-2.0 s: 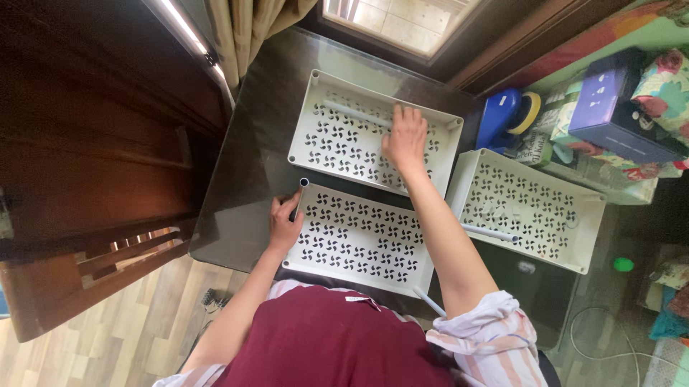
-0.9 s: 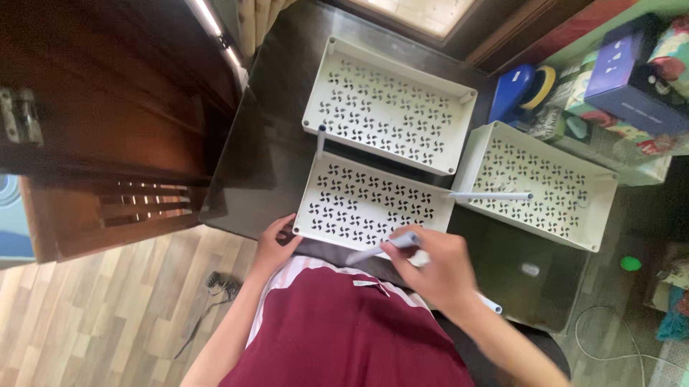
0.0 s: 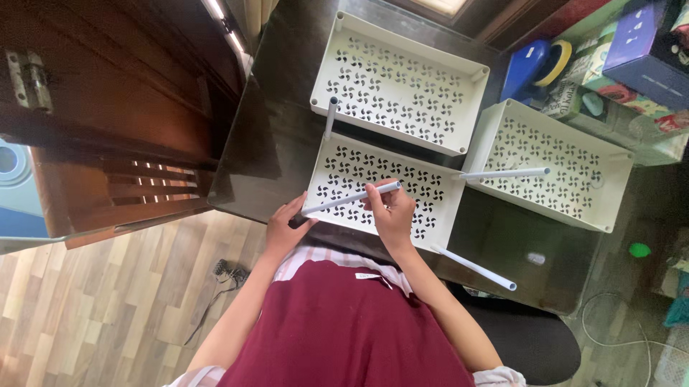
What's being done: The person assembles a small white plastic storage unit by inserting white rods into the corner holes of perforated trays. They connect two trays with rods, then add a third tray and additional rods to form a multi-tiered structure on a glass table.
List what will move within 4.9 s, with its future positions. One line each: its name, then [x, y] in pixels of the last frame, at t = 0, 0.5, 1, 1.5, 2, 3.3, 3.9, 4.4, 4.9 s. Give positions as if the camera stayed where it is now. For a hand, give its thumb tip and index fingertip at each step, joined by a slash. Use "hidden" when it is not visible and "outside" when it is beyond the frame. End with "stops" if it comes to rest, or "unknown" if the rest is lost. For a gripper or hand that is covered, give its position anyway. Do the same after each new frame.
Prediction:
white perforated tray: [382, 193] [382, 194] [381, 195] [381, 193] [382, 195] [416, 225] hidden hidden hidden
white perforated tray: [399, 86] [399, 86] [399, 86] [399, 86] [399, 86] [445, 66] [439, 202] [424, 208] [398, 196]
white rod: [351, 199] [310, 224] [298, 234] [301, 225] [307, 221] [311, 232] hidden hidden hidden
left hand: [317, 221]/[305, 192] [306, 220]/[305, 193] [308, 221]/[304, 194] [305, 226]/[304, 195] [305, 226]/[304, 197] [266, 119]/[232, 47] [305, 224]/[314, 183] [300, 229]/[309, 190] [298, 210]/[279, 163]
right hand: [368, 187]/[371, 190] [313, 236]/[308, 223] [296, 249]/[301, 245] [299, 239]/[297, 231] [308, 237]/[313, 224] [553, 233]/[608, 205] [572, 287]/[562, 248] [544, 278]/[535, 244] [540, 291]/[508, 256]

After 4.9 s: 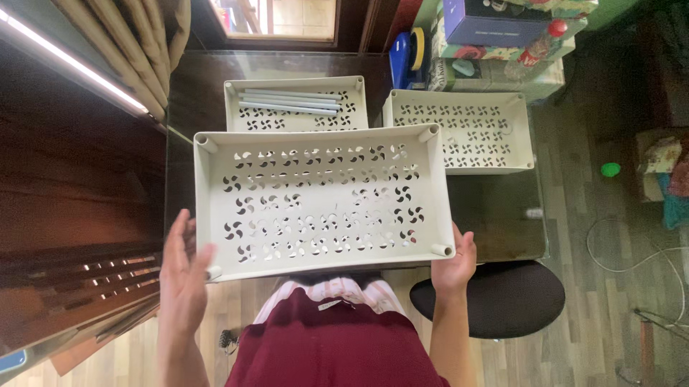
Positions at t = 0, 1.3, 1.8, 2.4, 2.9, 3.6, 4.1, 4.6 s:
white perforated tray: hidden [427, 211] [421, 200] [388, 198] [401, 193] [384, 192] stops
white perforated tray: [323, 202] [294, 208] [274, 216] [152, 245] [194, 215] [225, 200] [229, 204] [242, 205]
white rod: hidden hidden [322, 248] [298, 251] [310, 242] [305, 242] stops
white rod: hidden hidden [328, 174] [292, 180] [307, 172] [297, 172] stops
white rod: hidden hidden [375, 124] [307, 137] [328, 125] [312, 126] stops
white rod: hidden [429, 275] [386, 274] [328, 279] [349, 265] [329, 264] [338, 265] [340, 266]
left hand: [206, 247]/[182, 213] [332, 300]/[338, 291] [295, 303]/[292, 298] [169, 276]/[144, 274] [148, 275]/[171, 284] [192, 267]/[209, 263] [217, 275]/[232, 268] [226, 273]/[240, 263]
right hand: [470, 235]/[437, 216] [436, 221]/[443, 207] [456, 211]/[480, 190] [404, 214]/[421, 187] [419, 201]/[441, 181] [283, 291]/[281, 266] [289, 279]/[286, 263] [288, 278]/[286, 266]

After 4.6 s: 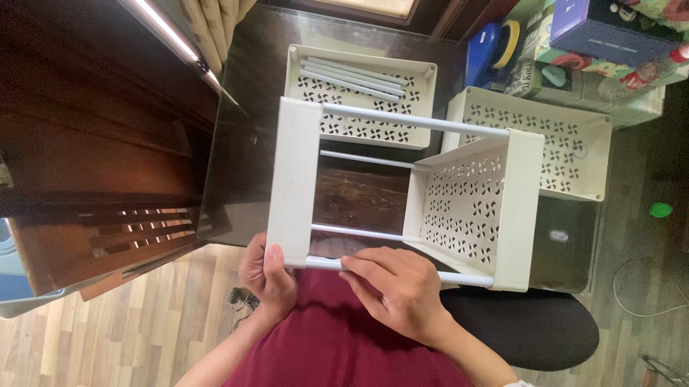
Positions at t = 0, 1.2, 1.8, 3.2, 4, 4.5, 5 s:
white perforated tray: [478, 210] [478, 225] [475, 213] [473, 208] [485, 200] hidden hidden
white perforated tray: [294, 183] [293, 202] [290, 198] [297, 212] [344, 186] [378, 193] [354, 185]
white rod: [416, 120] [404, 131] [404, 129] [404, 135] [491, 114] hidden hidden
white rod: [398, 272] [402, 281] [402, 281] [402, 281] [484, 278] hidden hidden
left hand: [270, 249]/[283, 242] [274, 171]/[282, 162] [286, 157]/[296, 149] [274, 226]/[283, 231] [245, 233]/[263, 224] [223, 236]/[238, 220] [224, 242]/[239, 219]
right hand: [345, 274]/[347, 262] [383, 151]/[382, 118] [352, 134]/[357, 129] [494, 221]/[537, 197] [528, 231]/[549, 208] [454, 235]/[456, 227] [454, 222]/[453, 217]

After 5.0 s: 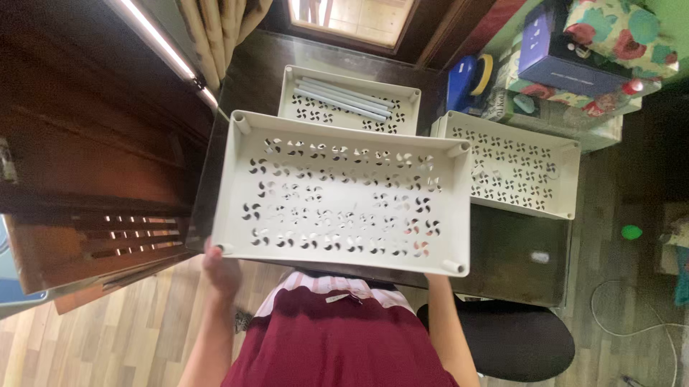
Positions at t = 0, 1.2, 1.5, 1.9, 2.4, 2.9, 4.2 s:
white perforated tray: hidden [249, 214] [222, 208] [225, 192] [226, 173] [218, 173] [233, 177]
white perforated tray: [342, 196] [366, 177] [372, 168] [422, 177] [435, 172] [423, 182] [408, 219]
white rod: hidden [277, 243] [246, 253] [283, 244] [294, 233] [294, 235] [299, 266]
white rod: hidden [232, 140] [239, 109] [297, 91] [315, 78] [318, 89] [332, 126]
white rod: hidden hidden hidden [332, 205] [343, 188] [330, 182] [341, 169]
white rod: hidden hidden [312, 293] [357, 297] [332, 271] [298, 260] [315, 241]
left hand: [214, 248]/[230, 226] [284, 252]/[284, 239] [325, 275]/[309, 237] [382, 271]/[377, 241] [390, 267]/[397, 232] [385, 262]/[401, 242] [386, 145]/[406, 127]
right hand: [439, 232]/[438, 228] [326, 246]/[332, 238] [381, 266]/[396, 257] [439, 274]/[440, 267] [443, 268]/[440, 262] [431, 264]/[430, 256] [391, 186]/[448, 131]

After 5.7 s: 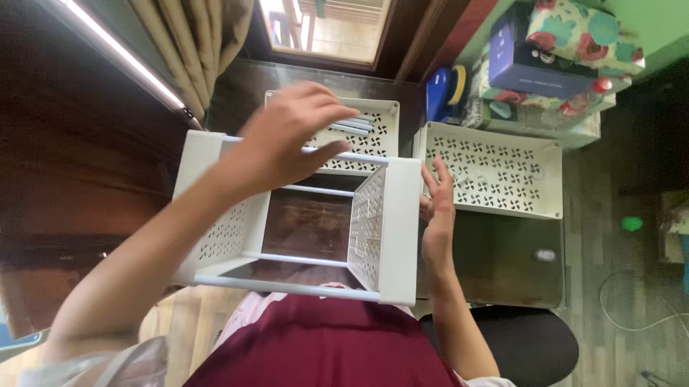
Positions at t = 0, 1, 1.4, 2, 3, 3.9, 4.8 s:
white perforated tray: [215, 215] [175, 216] hidden hidden hidden hidden hidden
white perforated tray: [388, 229] [311, 233] [323, 213] [333, 216] [327, 215] [298, 235] [304, 222]
white rod: [286, 288] [175, 304] hidden hidden hidden hidden hidden
white rod: [307, 151] [196, 142] hidden hidden hidden hidden hidden
left hand: [349, 150]/[353, 118] [114, 248]/[112, 191] [222, 238]/[217, 205] [222, 198]/[228, 182] [217, 195]/[214, 135] [194, 211]/[201, 144] [195, 208]/[201, 145]
right hand: [440, 195]/[431, 168] [376, 254]/[373, 254] [451, 243]/[449, 244] [452, 233]/[455, 218] [447, 187]/[450, 170] [439, 154]/[427, 154] [364, 127]/[364, 121]

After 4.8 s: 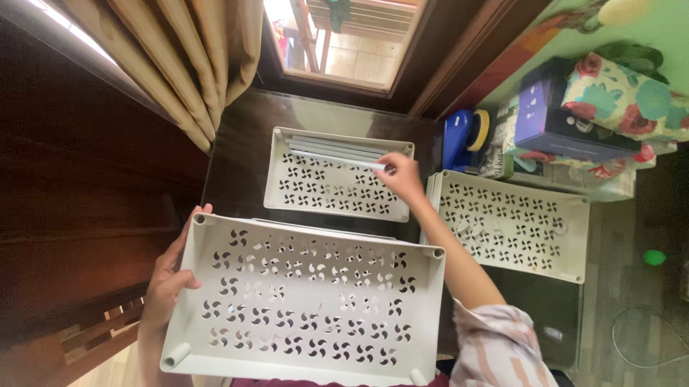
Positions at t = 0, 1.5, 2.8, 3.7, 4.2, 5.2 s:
white perforated tray: [309, 298] [318, 302] [319, 304] [307, 310] [310, 301] [324, 288]
white rod: [338, 160] [635, 310] [556, 257] [533, 265] [535, 277] [544, 194]
white rod: [336, 153] [336, 153] [336, 153] [336, 153] [336, 159] outside
left hand: [193, 287]/[201, 212] [212, 292]/[212, 217] [208, 296]/[212, 219] [195, 293]/[204, 215] [197, 291]/[209, 213] [213, 278]/[214, 204]
right hand: [377, 170]/[378, 163] [521, 261]/[537, 252] [462, 231]/[477, 250] [380, 187]/[378, 172] [371, 182]/[366, 172] [591, 367]/[585, 358]

